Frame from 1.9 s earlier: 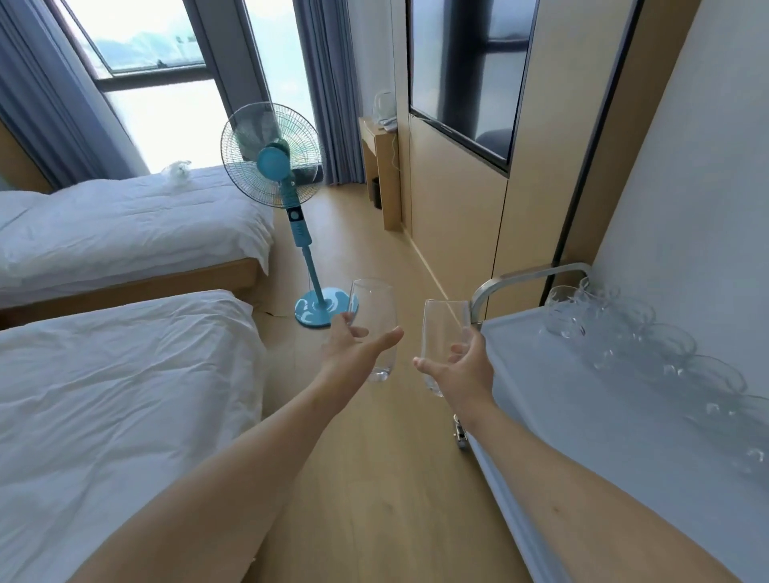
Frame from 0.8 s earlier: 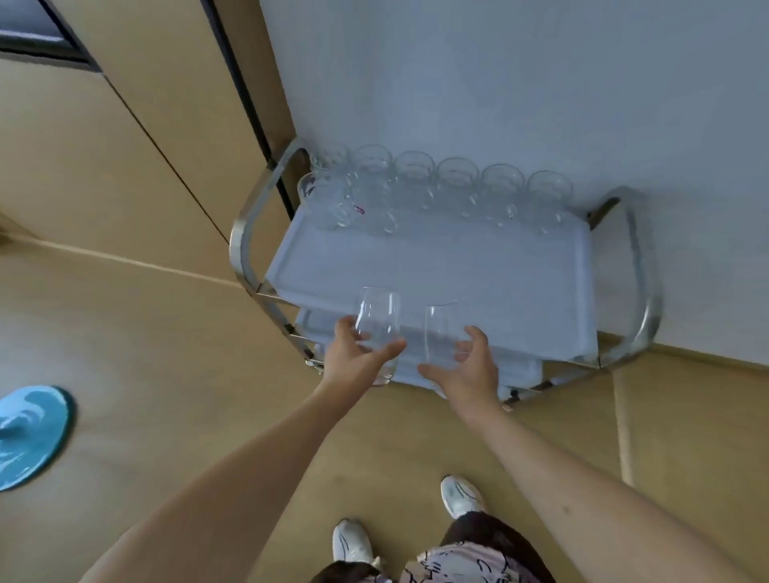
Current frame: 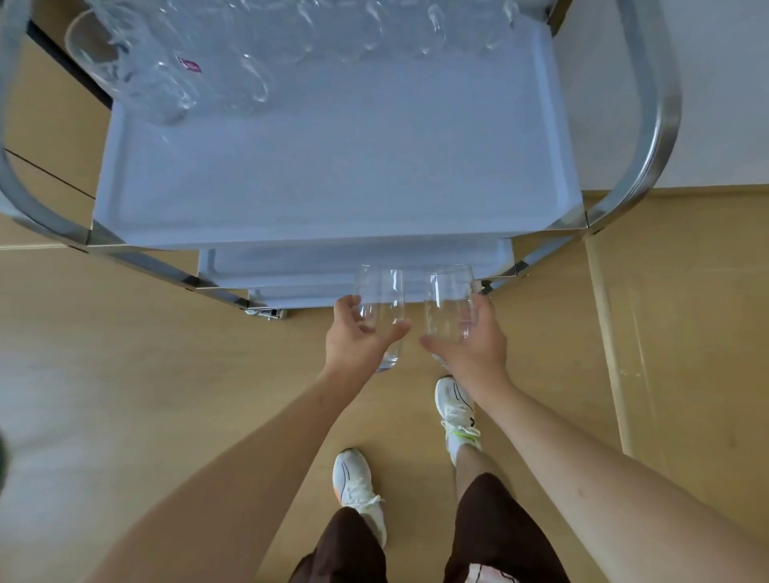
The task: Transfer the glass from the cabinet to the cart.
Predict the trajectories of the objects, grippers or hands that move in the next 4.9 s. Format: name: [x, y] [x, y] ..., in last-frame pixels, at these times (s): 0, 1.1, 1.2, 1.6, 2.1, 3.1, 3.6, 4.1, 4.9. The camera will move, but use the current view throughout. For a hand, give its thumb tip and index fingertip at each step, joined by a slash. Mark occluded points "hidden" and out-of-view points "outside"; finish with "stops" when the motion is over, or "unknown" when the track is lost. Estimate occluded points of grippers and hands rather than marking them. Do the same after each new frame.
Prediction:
tall clear glass: [381, 316] [399, 243] [399, 240] [396, 227] [394, 211] [403, 211] [437, 193] [470, 145] [462, 154]
tall clear glass: [449, 313] [447, 235] [446, 232] [451, 202] [442, 146] [420, 182] stops
left hand: [410, 320]/[363, 297] [419, 244]/[387, 224] [419, 242]/[387, 220] [417, 230]/[383, 203] [412, 226]/[381, 189] [419, 228]/[391, 189] [426, 234]/[407, 195] [432, 235]/[425, 219] [431, 235]/[424, 221]
right hand: [419, 337]/[466, 292] [422, 245]/[464, 210] [419, 242]/[462, 209] [424, 216]/[468, 179] [417, 161]/[458, 125] [424, 189]/[426, 175] [427, 191]/[453, 161] [458, 142]/[490, 121] [446, 187]/[477, 161]

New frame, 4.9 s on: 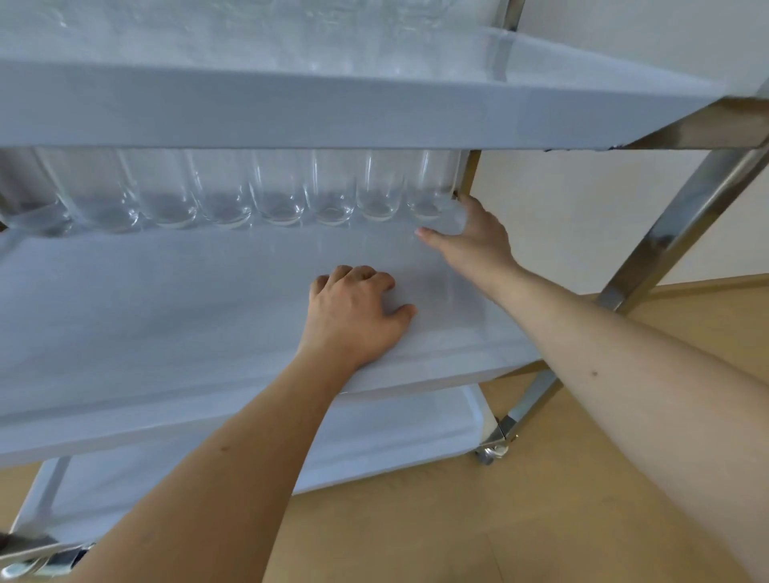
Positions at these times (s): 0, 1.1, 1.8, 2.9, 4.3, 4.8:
left hand: [410, 304]/[390, 289] outside/[555, 207] unknown
right hand: [418, 228]/[454, 199] outside unknown

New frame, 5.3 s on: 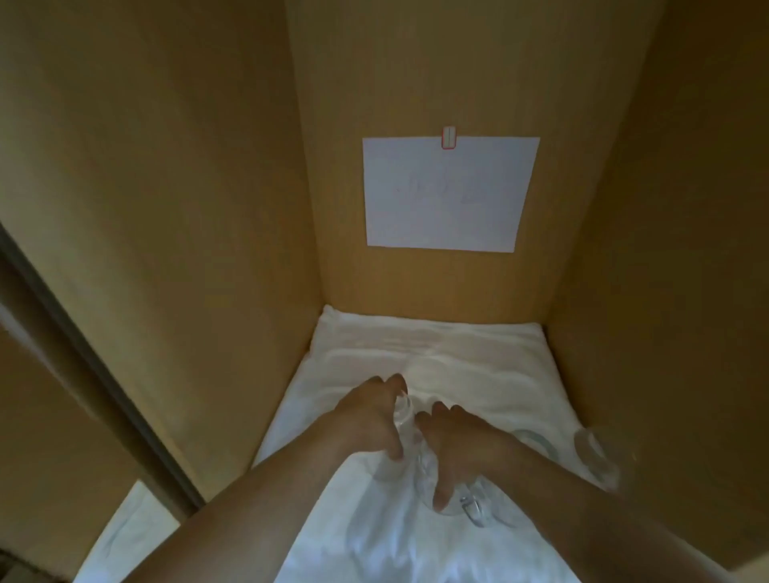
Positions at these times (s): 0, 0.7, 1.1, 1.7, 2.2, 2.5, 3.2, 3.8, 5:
tall clear glass: [390, 430] [384, 435] [385, 421] outside hidden hidden hidden hidden hidden
clear glass mug with handle: [447, 471] [439, 474] [434, 481] outside hidden hidden hidden hidden hidden
left hand: [399, 463]/[403, 396] [397, 455]/[405, 396] [388, 456]/[401, 394] outside/[572, 494] unknown
right hand: [437, 508]/[421, 430] [449, 503]/[424, 434] [441, 511]/[428, 436] outside unknown

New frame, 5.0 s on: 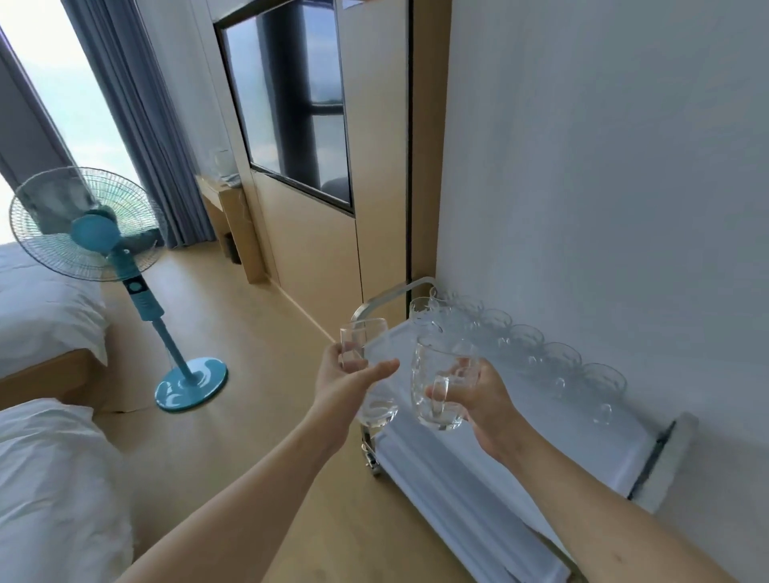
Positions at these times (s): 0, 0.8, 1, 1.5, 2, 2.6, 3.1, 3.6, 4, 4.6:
tall clear glass: [369, 373] [397, 345] [414, 336] [440, 338] [442, 343] [445, 343] [444, 343] [446, 339] [433, 330] [402, 341]
clear glass mug with handle: [442, 382] [460, 389] [469, 375] [476, 375] [493, 377] [492, 374] [487, 361] [486, 358] stops
left hand: [400, 367]/[365, 347] [417, 348]/[397, 327] [433, 341]/[413, 321] [452, 352]/[436, 329] [453, 356]/[439, 335] [456, 358]/[442, 335] [455, 358]/[441, 335] [456, 354]/[444, 330] [439, 344]/[433, 320] [404, 358]/[403, 332]
right hand: [424, 396]/[435, 361] [434, 393]/[467, 369] [444, 374]/[480, 356] [457, 377]/[488, 356] [475, 381]/[503, 356] [473, 373]/[507, 364] [473, 362]/[500, 353] [473, 358]/[503, 347] [467, 355]/[504, 343] [425, 378]/[463, 367]

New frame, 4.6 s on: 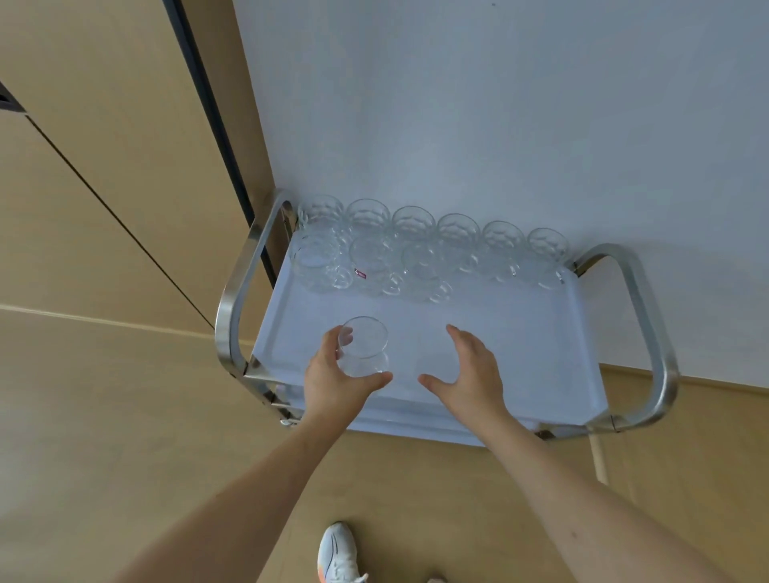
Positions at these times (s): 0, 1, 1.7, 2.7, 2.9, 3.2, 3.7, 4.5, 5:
tall clear glass: [363, 346] [356, 451] [346, 385] [330, 331] [327, 324] [324, 318] [321, 315] [324, 327] hidden
left hand: [388, 372]/[353, 330] [373, 451]/[342, 423] [358, 381]/[333, 364] [345, 329]/[315, 311] [342, 322]/[313, 304] [338, 317]/[311, 300] [336, 314]/[307, 296] [345, 360]/[321, 333] [353, 406]/[330, 373]
right hand: [421, 374]/[452, 325] [383, 451]/[393, 413] [359, 384]/[366, 358] [356, 381]/[360, 357] [356, 381]/[360, 356] [355, 381]/[359, 355] [354, 380]/[359, 355] [355, 381]/[362, 357] [357, 411]/[368, 383]

